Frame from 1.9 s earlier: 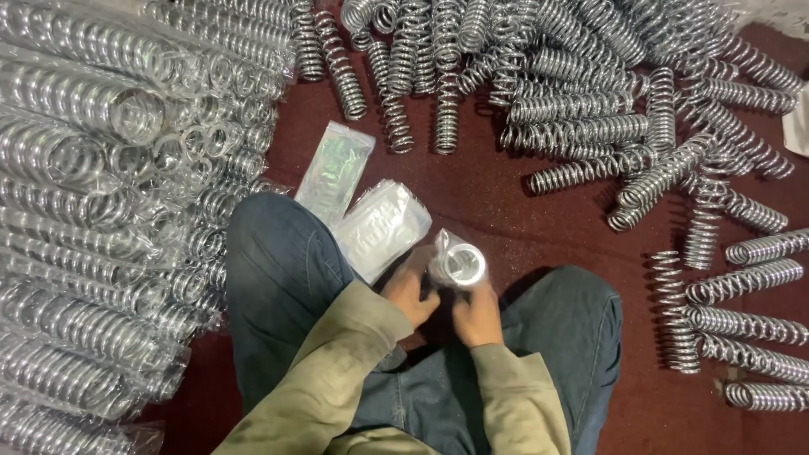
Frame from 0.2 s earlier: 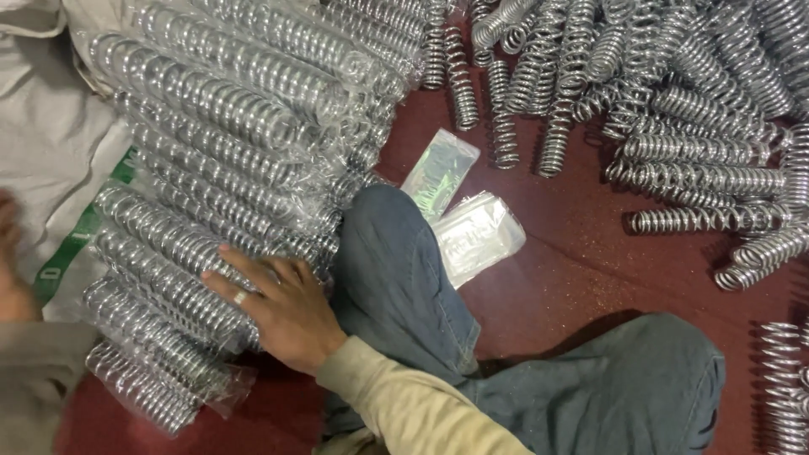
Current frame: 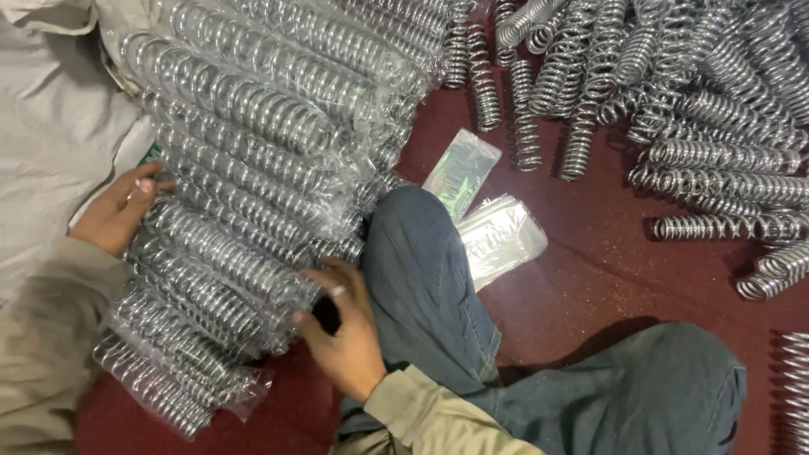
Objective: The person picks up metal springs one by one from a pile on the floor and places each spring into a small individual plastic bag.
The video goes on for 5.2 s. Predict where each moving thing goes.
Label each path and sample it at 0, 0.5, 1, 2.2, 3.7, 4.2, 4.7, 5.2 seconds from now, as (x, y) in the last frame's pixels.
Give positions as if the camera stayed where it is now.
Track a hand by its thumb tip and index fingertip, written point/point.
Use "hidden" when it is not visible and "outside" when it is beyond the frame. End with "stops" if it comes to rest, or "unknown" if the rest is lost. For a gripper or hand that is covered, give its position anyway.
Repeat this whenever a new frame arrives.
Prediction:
bunch of bagged springs: (259, 88) (259, 88) (259, 88) (305, 86) (291, 116) (225, 248) (193, 303) (240, 283)
left hand: (141, 182)/(155, 165) (148, 194)/(155, 189) (171, 273)/(185, 208) (212, 64)/(237, 69) (201, 120)/(201, 130) unknown
right hand: (301, 308)/(304, 274) (287, 283)/(340, 250) (282, 280)/(330, 265) (352, 144)/(379, 133) (357, 171)/(375, 138) (298, 271)/(311, 215) (285, 326)/(299, 272) (272, 222)/(298, 192)

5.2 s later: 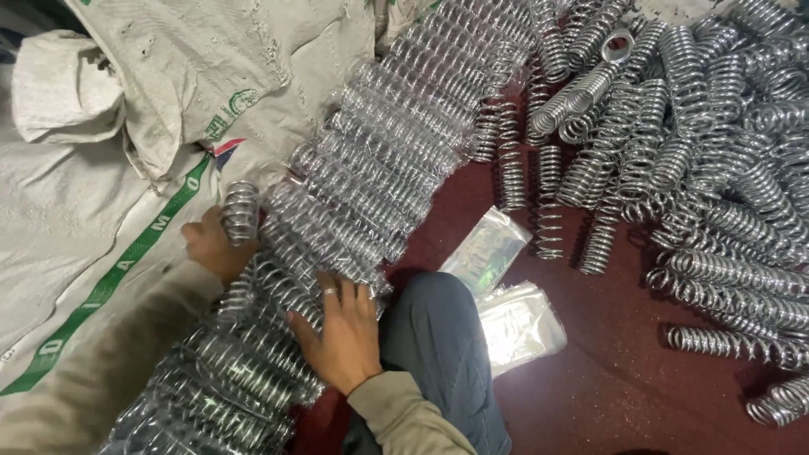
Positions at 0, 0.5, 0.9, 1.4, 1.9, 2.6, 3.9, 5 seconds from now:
bunch of bagged springs: (247, 354) (266, 325) (265, 327) (213, 378) (288, 355) (288, 355) (288, 355) (248, 345)
left hand: (260, 245)/(222, 211) (278, 219)/(265, 193) (281, 268)/(261, 225) (220, 330)/(202, 290) (304, 238)/(292, 183) (420, 107)/(397, 95) (342, 199)/(335, 189) (230, 248)/(216, 234)
right hand: (294, 312)/(323, 274) (292, 309)/(338, 248) (286, 340)/(328, 271) (237, 416)/(275, 320) (420, 214)/(422, 211) (431, 158)/(444, 161) (341, 235)/(365, 221) (306, 387)/(355, 329)

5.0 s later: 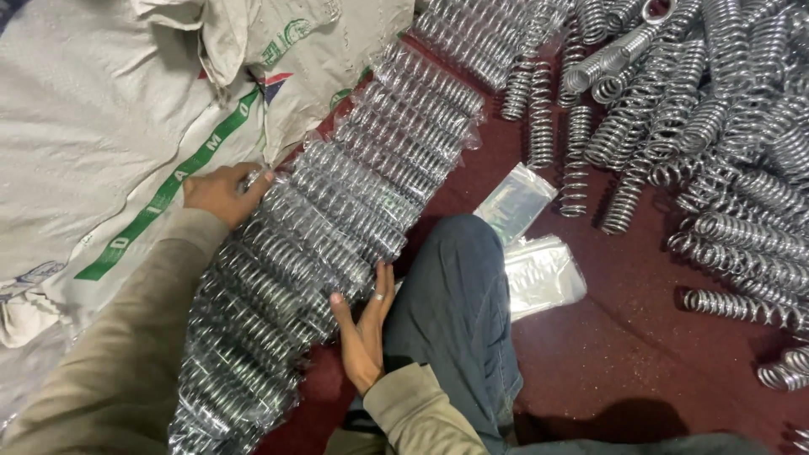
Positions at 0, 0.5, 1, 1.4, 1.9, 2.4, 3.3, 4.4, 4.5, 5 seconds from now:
chrome coil spring: (576, 162) (576, 162) (576, 162) (576, 162) (607, 189) (614, 319) (643, 330) stops
clear plastic bag: hidden hidden hidden hidden (495, 204) (509, 172) (618, 444) (603, 438) (619, 452) (639, 402)
bunch of bagged springs: (272, 284) (269, 269) (279, 266) (293, 277) stops
left hand: (266, 178)/(251, 170) (288, 183)/(252, 164) (265, 197)/(257, 182) (368, 207)/(361, 188) (486, 197)/(467, 181) (489, 166)/(498, 156) (621, 398)/(632, 412) (628, 400)/(618, 396) (625, 397)/(622, 412) (636, 308)/(630, 319)
right hand: (333, 298)/(378, 260) (341, 289)/(406, 262) (339, 291)/(394, 243) (502, 280)/(496, 261) (593, 211)/(599, 196) (603, 294)/(606, 305) (721, 411)/(692, 411) (663, 399)/(657, 408) (675, 404)/(665, 414) (674, 325)/(669, 326)

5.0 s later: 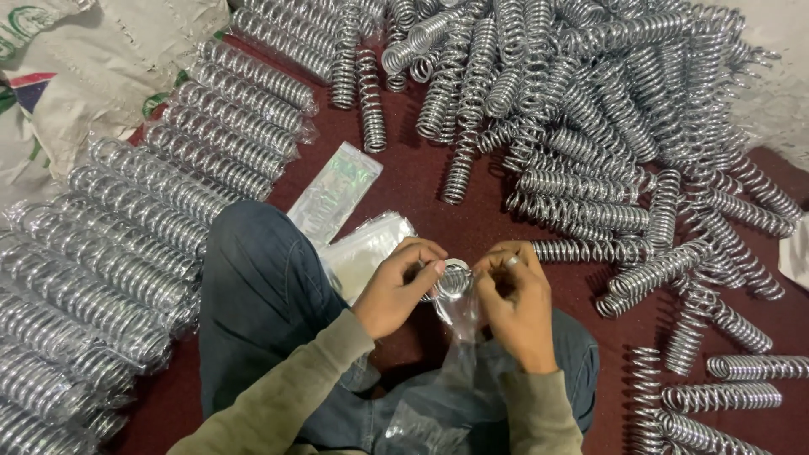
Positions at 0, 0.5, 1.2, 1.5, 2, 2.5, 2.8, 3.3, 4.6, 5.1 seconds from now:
chrome coil spring: (447, 279) (440, 279) (457, 253) (455, 306) (427, 358) (391, 280) (204, 113) (194, 157) stops
chrome coil spring: (461, 161) (461, 161) (461, 161) (461, 161) (461, 161) (461, 161) (461, 161) (461, 161) (433, 296) (431, 295)
clear plastic bag: (453, 354) (426, 254) (465, 241) (455, 304) (426, 358) (391, 280) (204, 113) (194, 158) stops
clear plastic bag: hidden hidden hidden hidden hidden hidden hidden hidden (339, 156) (421, 392)
left hand: (439, 263)/(440, 275) (406, 277)/(404, 275) (441, 310)/(425, 279) (447, 370)/(447, 307) (483, 397)/(485, 396) (394, 287)/(411, 260) (271, 173)/(261, 140) (281, 177)/(265, 179) (326, 142)/(318, 138) (364, 342)/(382, 366)
right hand: (476, 272)/(473, 274) (442, 277)/(442, 265) (413, 332)/(446, 288) (462, 333)/(454, 321) (485, 389)/(472, 331) (446, 384)/(454, 321) (409, 400)/(415, 356) (434, 203)/(456, 185) (403, 306)/(436, 264) (467, 340)/(457, 343)

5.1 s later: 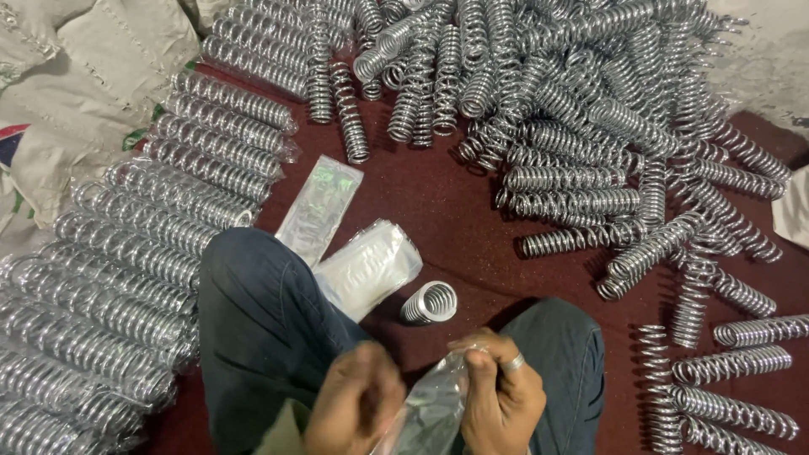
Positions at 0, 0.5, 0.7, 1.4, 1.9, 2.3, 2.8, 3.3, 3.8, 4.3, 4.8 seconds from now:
chrome coil spring: (430, 305) (430, 305) (430, 305) (435, 305) (435, 306) (432, 288) (439, 376) (454, 384) (200, 144) (203, 162) (179, 199)
chrome coil spring: (575, 202) (575, 202) (575, 202) (575, 202) (575, 202) (575, 202) (575, 202) (575, 202) (575, 202) (575, 202) (575, 219)
clear plastic bag: (427, 407) (353, 422) (348, 412) (427, 295) (430, 299) (434, 286) (443, 393) (455, 391) (198, 144) (203, 162) (179, 199)
left hand: (366, 361)/(386, 385) (415, 355)/(421, 377) (410, 330)/(413, 351) (405, 294)/(402, 302) (412, 331)/(415, 291) (439, 338)/(414, 287) (460, 367)/(467, 349) (465, 383)/(463, 351) (243, 192)/(251, 155) (269, 211)/(261, 181) (320, 194)/(296, 180)
right hand: (467, 350)/(459, 353) (443, 374)/(455, 391) (447, 355)/(445, 365) (440, 312)/(440, 298) (448, 332)/(440, 306) (426, 351)/(444, 292) (441, 374)/(438, 366) (463, 376)/(449, 328) (468, 367)/(484, 332) (501, 229)/(530, 212) (538, 214)/(570, 214)

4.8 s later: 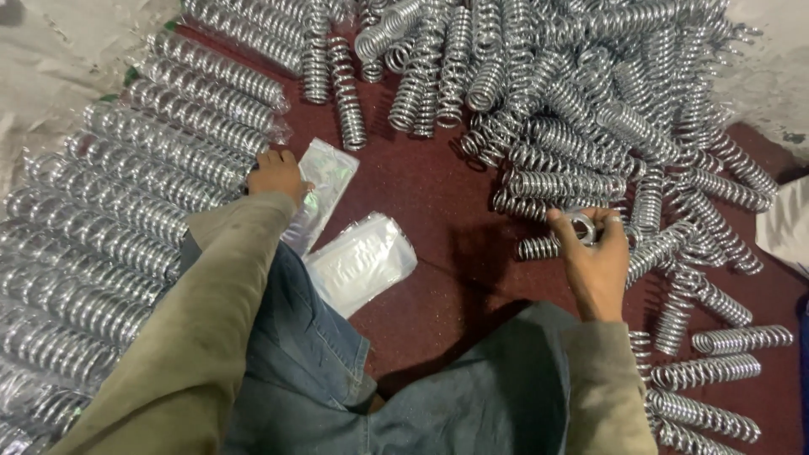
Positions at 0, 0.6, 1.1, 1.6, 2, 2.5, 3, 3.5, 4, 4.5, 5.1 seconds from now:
chrome coil spring: (582, 229) (434, 315) (446, 316) (446, 316) (446, 316) (445, 303) (449, 317) (450, 312) (437, 411) (394, 301) (195, 125)
clear plastic bag: (316, 192) (343, 161) (414, 433) (383, 412) (471, 353) (423, 288) (467, 301) (447, 296) (428, 398) (391, 291) (192, 125)
left hand: (311, 182)/(286, 164) (342, 151)/(333, 139) (440, 369)/(445, 355) (420, 328)/(418, 351) (435, 272)/(435, 283) (406, 304)/(396, 314) (420, 329)/(428, 290) (448, 373)/(428, 304) (466, 419)/(475, 415) (422, 326)/(410, 288) (269, 181)/(249, 140)
right hand: (545, 222)/(576, 224) (432, 296)/(472, 266) (485, 367)/(476, 362) (455, 367)/(450, 367) (471, 298)/(461, 297) (450, 302)/(447, 300) (451, 322)/(457, 298) (451, 354)/(451, 311) (459, 416)/(467, 390) (469, 399)/(465, 366) (501, 304)/(508, 286)

